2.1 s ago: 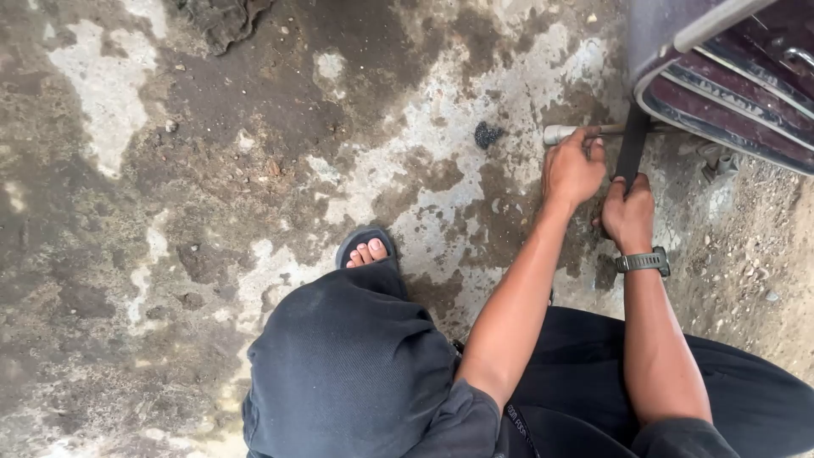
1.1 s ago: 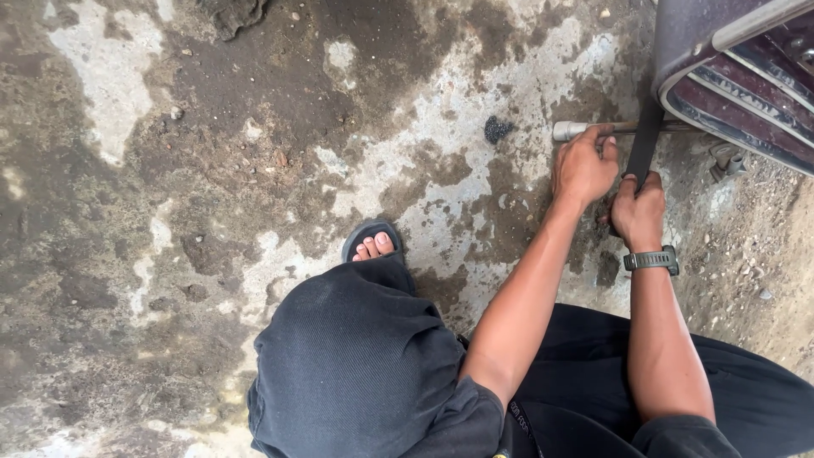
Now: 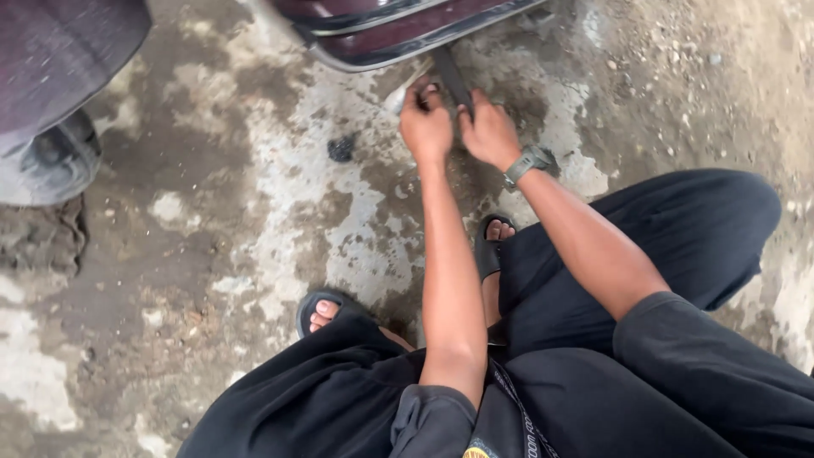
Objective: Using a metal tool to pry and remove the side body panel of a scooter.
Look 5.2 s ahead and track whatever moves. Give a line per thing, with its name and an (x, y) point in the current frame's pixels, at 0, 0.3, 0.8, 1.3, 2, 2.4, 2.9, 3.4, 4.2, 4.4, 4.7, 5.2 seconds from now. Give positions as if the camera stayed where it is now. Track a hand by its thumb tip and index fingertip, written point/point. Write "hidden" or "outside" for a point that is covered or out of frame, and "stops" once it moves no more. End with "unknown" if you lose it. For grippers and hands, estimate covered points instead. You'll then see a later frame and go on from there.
flat dark metal bar: (454, 84) (445, 79) (444, 73) (447, 72) (446, 74) (449, 74) (459, 68) (467, 72) stops
left hand: (428, 90)/(428, 79) (427, 85)/(428, 74) (437, 78)/(433, 70) (436, 77)/(434, 68) (431, 74)/(427, 66) (426, 72)/(420, 62) (410, 63)/(409, 56) (400, 58)/(400, 57) (413, 67)/(418, 65) stops
right hand: (462, 108)/(468, 101) (456, 113)/(460, 109) (454, 109)/(460, 96) (458, 111)/(462, 95) (457, 110)/(461, 95) (467, 108)/(466, 99) (467, 91)/(472, 95) (479, 106)/(485, 107) (471, 88)/(478, 90) (486, 100)/(491, 103) (479, 95)/(484, 93) (480, 94)/(485, 96)

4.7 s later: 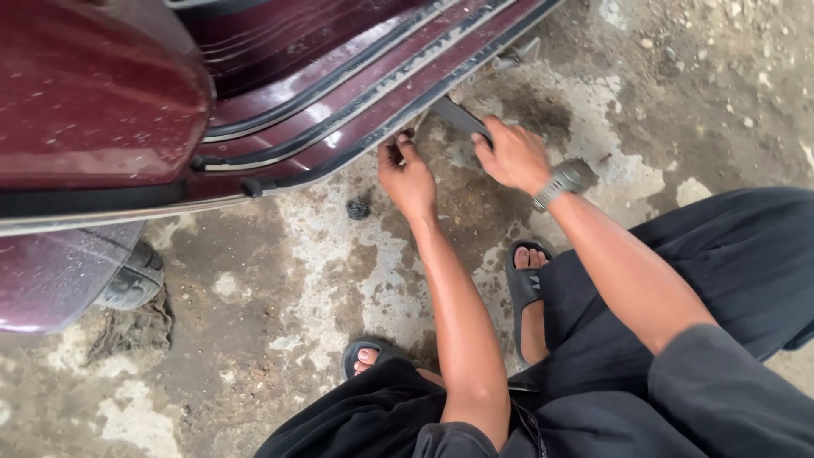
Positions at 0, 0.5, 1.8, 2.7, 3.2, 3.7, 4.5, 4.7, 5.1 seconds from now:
flat dark metal bar: (464, 121) (466, 120) (477, 121) (456, 120) (459, 129) (474, 108) (449, 132) (442, 137) (432, 119)
left hand: (400, 138)/(407, 132) (402, 139)/(408, 132) (393, 146)/(400, 137) (351, 163)/(361, 158) (350, 165)/(353, 157) (364, 160)/(369, 151) (354, 163)/(361, 163) (350, 171)/(351, 165) (342, 176)/(342, 166)
right hand: (477, 143)/(485, 136) (478, 141)/(488, 139) (499, 142)/(511, 140) (464, 133)/(474, 135) (475, 157)/(485, 162) (479, 120)/(487, 121) (454, 145)/(430, 146) (440, 142)/(426, 152) (436, 115)/(425, 140)

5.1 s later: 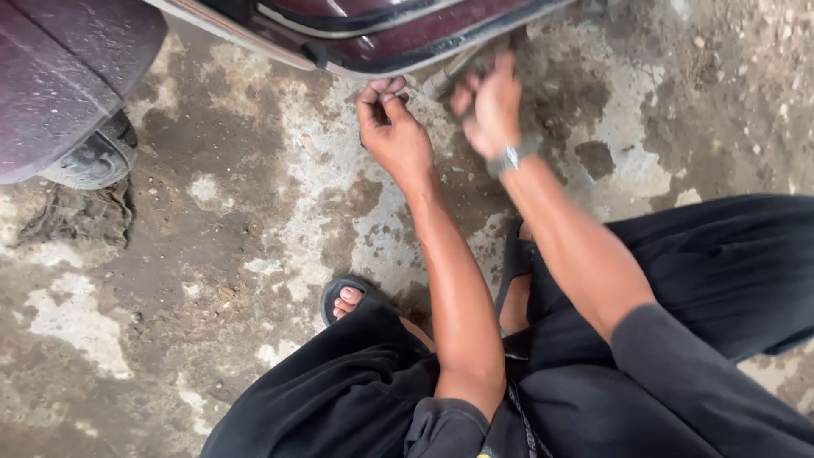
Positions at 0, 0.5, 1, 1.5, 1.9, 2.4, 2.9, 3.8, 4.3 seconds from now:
flat dark metal bar: (496, 57) (477, 66) (486, 54) (493, 48) (480, 62) (481, 59) (463, 68) (534, 53) (535, 73)
left hand: (384, 95)/(387, 82) (368, 108)/(366, 87) (430, 87)/(436, 81) (427, 68)/(420, 74) (431, 66)/(421, 77) (427, 64)/(423, 77) (425, 62)/(419, 66) (428, 62)/(419, 62) (426, 63)/(421, 72)
right hand: (501, 53)/(483, 79) (475, 72)/(448, 89) (487, 58)/(450, 76) (500, 39)/(468, 36) (455, 71)/(446, 85) (467, 72)/(440, 84) (430, 94)/(423, 101) (526, 70)/(548, 57) (530, 103)/(532, 110)

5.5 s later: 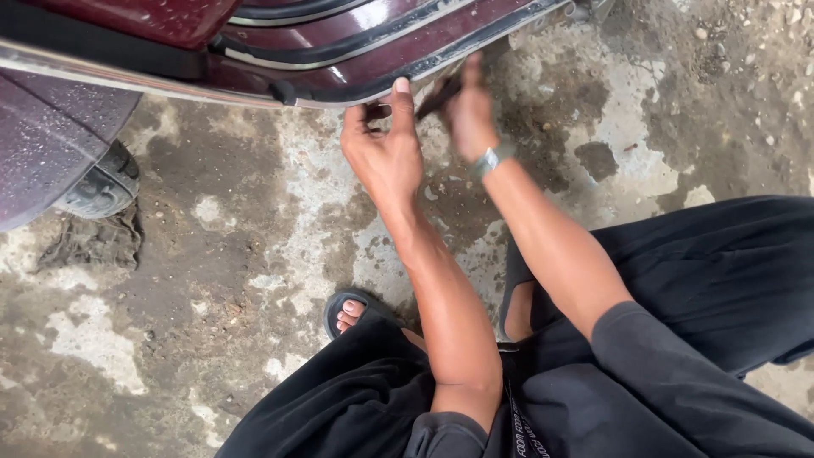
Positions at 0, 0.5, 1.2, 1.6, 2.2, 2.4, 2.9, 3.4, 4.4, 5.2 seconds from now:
flat dark metal bar: (455, 83) (461, 72) (467, 73) (457, 81) (450, 107) (448, 114) (459, 86) (450, 72) (457, 74) (492, 50)
left hand: (399, 80)/(393, 82) (396, 80)/(390, 82) (400, 81)/(393, 79) (400, 83)/(397, 92) (399, 86)/(400, 99) (410, 93)/(408, 107) (459, 107)/(444, 76) (452, 82)/(459, 84) (465, 78)/(467, 65) (498, 46)/(499, 57)
right hand: (479, 54)/(442, 88) (447, 72)/(423, 111) (461, 73)/(433, 102) (443, 89)/(425, 123) (408, 125)/(417, 112) (444, 143)/(452, 127) (474, 190)/(479, 134) (528, 173)/(517, 124) (524, 171)/(503, 127) (522, 179)/(497, 132)

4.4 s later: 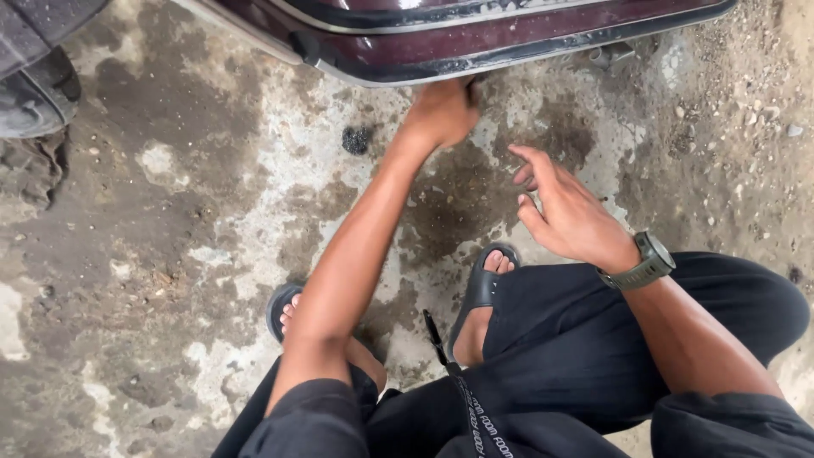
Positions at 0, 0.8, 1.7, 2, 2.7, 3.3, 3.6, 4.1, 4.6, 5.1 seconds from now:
flat dark metal bar: (473, 85) (515, 71) (527, 86) (528, 77) (522, 64) (498, 72) (474, 83) (464, 91) (473, 93) (485, 77)
left hand: (482, 91)/(484, 79) (521, 68)/(519, 80) (530, 100)/(523, 67) (529, 100)/(519, 61) (518, 107)/(511, 66) (496, 96)/(488, 58) (468, 100)/(466, 70) (467, 97)/(471, 115) (461, 116)/(471, 80) (491, 75)/(487, 91)
right hand: (522, 200)/(512, 151) (519, 207)/(505, 154) (552, 206)/(550, 151) (640, 162)/(648, 114) (661, 153)/(672, 99) (660, 154)/(665, 97) (646, 164)/(651, 105) (600, 167)/(598, 118) (552, 169)/(545, 122) (559, 166)/(555, 116)

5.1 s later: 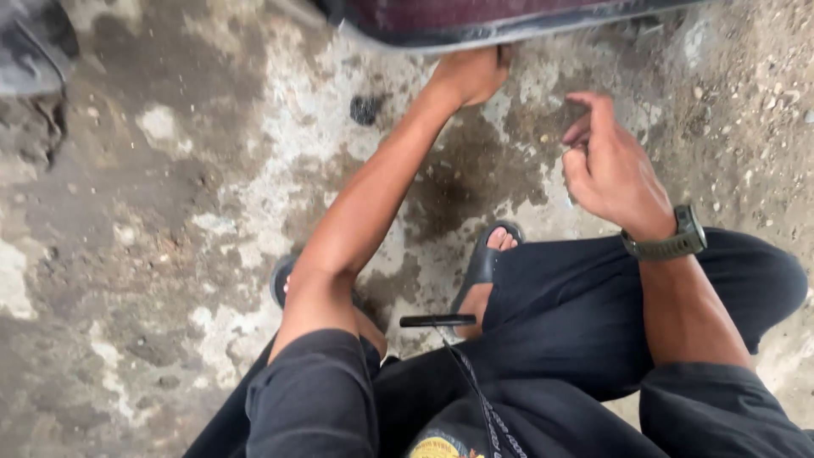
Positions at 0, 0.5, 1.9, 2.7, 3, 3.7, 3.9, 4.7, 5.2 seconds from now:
flat dark metal bar: (501, 53) (489, 70) (477, 69) (455, 81) (449, 85) (456, 81) (454, 87) (470, 80) (470, 86)
left hand: (507, 51)/(502, 68) (485, 92)/(483, 50) (476, 65)/(483, 71) (451, 101)/(447, 69) (445, 107)/(441, 74) (455, 91)/(449, 64) (455, 113)/(444, 80) (473, 98)/(457, 62) (474, 96)/(462, 71)
right hand: (574, 149)/(573, 97) (572, 150)/(572, 98) (577, 155)/(577, 94) (589, 154)/(593, 87) (586, 152)/(587, 83) (577, 151)/(576, 89) (580, 154)/(581, 85) (607, 148)/(615, 78) (599, 150)/(606, 83)

